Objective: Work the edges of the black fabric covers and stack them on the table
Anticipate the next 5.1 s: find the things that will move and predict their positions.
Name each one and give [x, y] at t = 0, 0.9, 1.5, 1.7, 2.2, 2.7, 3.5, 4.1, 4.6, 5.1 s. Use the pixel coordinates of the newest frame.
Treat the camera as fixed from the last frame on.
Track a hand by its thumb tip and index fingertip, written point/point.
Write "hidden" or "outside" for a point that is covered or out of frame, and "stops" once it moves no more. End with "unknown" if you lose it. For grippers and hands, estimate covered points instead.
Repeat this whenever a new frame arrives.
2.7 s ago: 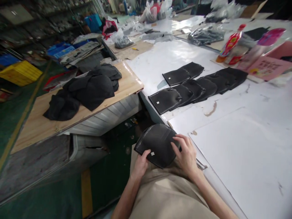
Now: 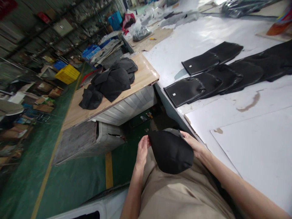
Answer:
black fabric cover: [171, 151] [162, 144] [163, 144] [163, 144] [162, 143] [161, 144] [162, 144] [172, 146] [169, 144] [171, 148]
left hand: [147, 138]/[151, 137] [143, 139]/[145, 143] [142, 138]/[142, 147] [143, 139]/[143, 147] [142, 139]/[143, 144] [141, 139]/[142, 142] [141, 138]/[140, 136] [167, 138]/[162, 142] [162, 141]/[160, 142] [168, 142]/[167, 149]
right hand: [176, 139]/[171, 135] [176, 132]/[178, 132] [179, 130]/[182, 133] [179, 130]/[182, 132] [178, 130]/[182, 133] [179, 131]/[184, 134] [178, 133]/[182, 135] [177, 136]/[182, 137] [174, 139]/[180, 140] [172, 148]/[178, 144]

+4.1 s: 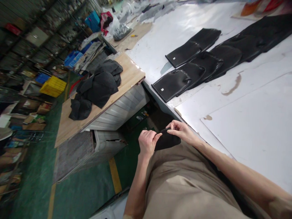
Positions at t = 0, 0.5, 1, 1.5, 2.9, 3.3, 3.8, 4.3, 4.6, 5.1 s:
black fabric cover: [165, 141] [163, 139] [164, 143] [165, 146] stops
left hand: [160, 134]/[156, 138] [156, 138]/[154, 139] [161, 138]/[162, 144] [165, 138]/[166, 142] [166, 140]/[166, 142] [167, 140]/[167, 143] [169, 142]/[166, 142] [168, 142]/[167, 145] [169, 142]/[167, 145] [166, 142]/[164, 147]
right hand: [168, 131]/[174, 130] [166, 134]/[172, 134] [166, 143]/[171, 138] [166, 144]/[169, 142] [169, 140]/[169, 138] [169, 147]/[171, 142] [168, 141]/[171, 140] [169, 141]/[171, 140] [168, 141]/[170, 140] [167, 142]/[168, 142]

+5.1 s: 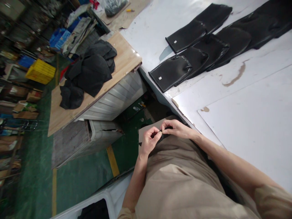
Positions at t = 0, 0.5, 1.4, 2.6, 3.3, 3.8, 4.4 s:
black fabric cover: [162, 136] [157, 136] [155, 136] [158, 135] [158, 136] [157, 135] [161, 132]
left hand: [161, 133]/[159, 137] [152, 132]/[151, 137] [153, 132]/[152, 138] [150, 131]/[150, 138] [147, 131]/[146, 138] [145, 131]/[145, 137] [166, 133]/[162, 131]
right hand: [162, 132]/[163, 132] [161, 135]/[165, 132] [159, 138]/[160, 135] [165, 129]/[169, 129] [165, 127]/[170, 127] [165, 125]/[170, 126] [161, 130]/[165, 131]

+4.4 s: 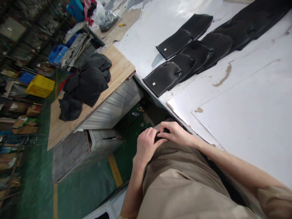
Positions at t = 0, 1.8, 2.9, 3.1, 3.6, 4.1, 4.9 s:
black fabric cover: [158, 136] [158, 145] [160, 143] stops
right hand: [157, 135]/[162, 135] [160, 134]/[165, 135] [161, 130]/[163, 128] [161, 131]/[163, 128] [161, 130]/[162, 128] [163, 132]/[163, 127] [163, 131]/[163, 131]

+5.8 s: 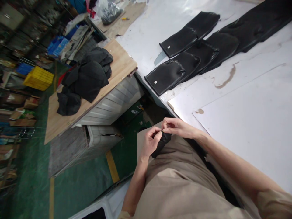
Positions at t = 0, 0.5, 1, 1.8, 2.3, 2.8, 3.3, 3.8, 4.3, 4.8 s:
left hand: [161, 132]/[163, 135] [161, 130]/[161, 136] [168, 136]/[164, 133] [164, 132]/[164, 136] [168, 133]/[165, 135] [168, 132]/[167, 135] [164, 131]/[160, 139] [164, 132]/[161, 138] [160, 132]/[157, 138] [152, 132]/[150, 140]
right hand: [164, 131]/[168, 131] [167, 140]/[167, 133] [165, 131]/[169, 131] [165, 130]/[169, 130] [166, 132]/[166, 130] [165, 130]/[167, 130] [166, 129]/[167, 130] [163, 129]/[167, 130] [164, 130]/[169, 131] [164, 136]/[168, 134]

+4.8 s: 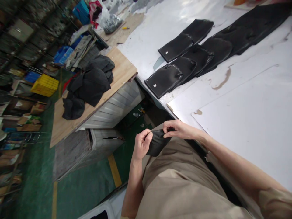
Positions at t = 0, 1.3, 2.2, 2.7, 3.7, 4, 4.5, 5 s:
left hand: [152, 133]/[150, 141] [159, 135]/[159, 135] [157, 135]/[153, 144] [152, 135]/[149, 142] [155, 135]/[154, 141] [156, 133]/[153, 142] [154, 131]/[153, 140] [155, 132]/[155, 139]
right hand: [163, 136]/[167, 135] [160, 133]/[162, 135] [159, 135]/[161, 136] [160, 134]/[165, 134] [157, 139]/[161, 136] [158, 142]/[163, 139] [159, 139]/[160, 137] [159, 135]/[161, 135]

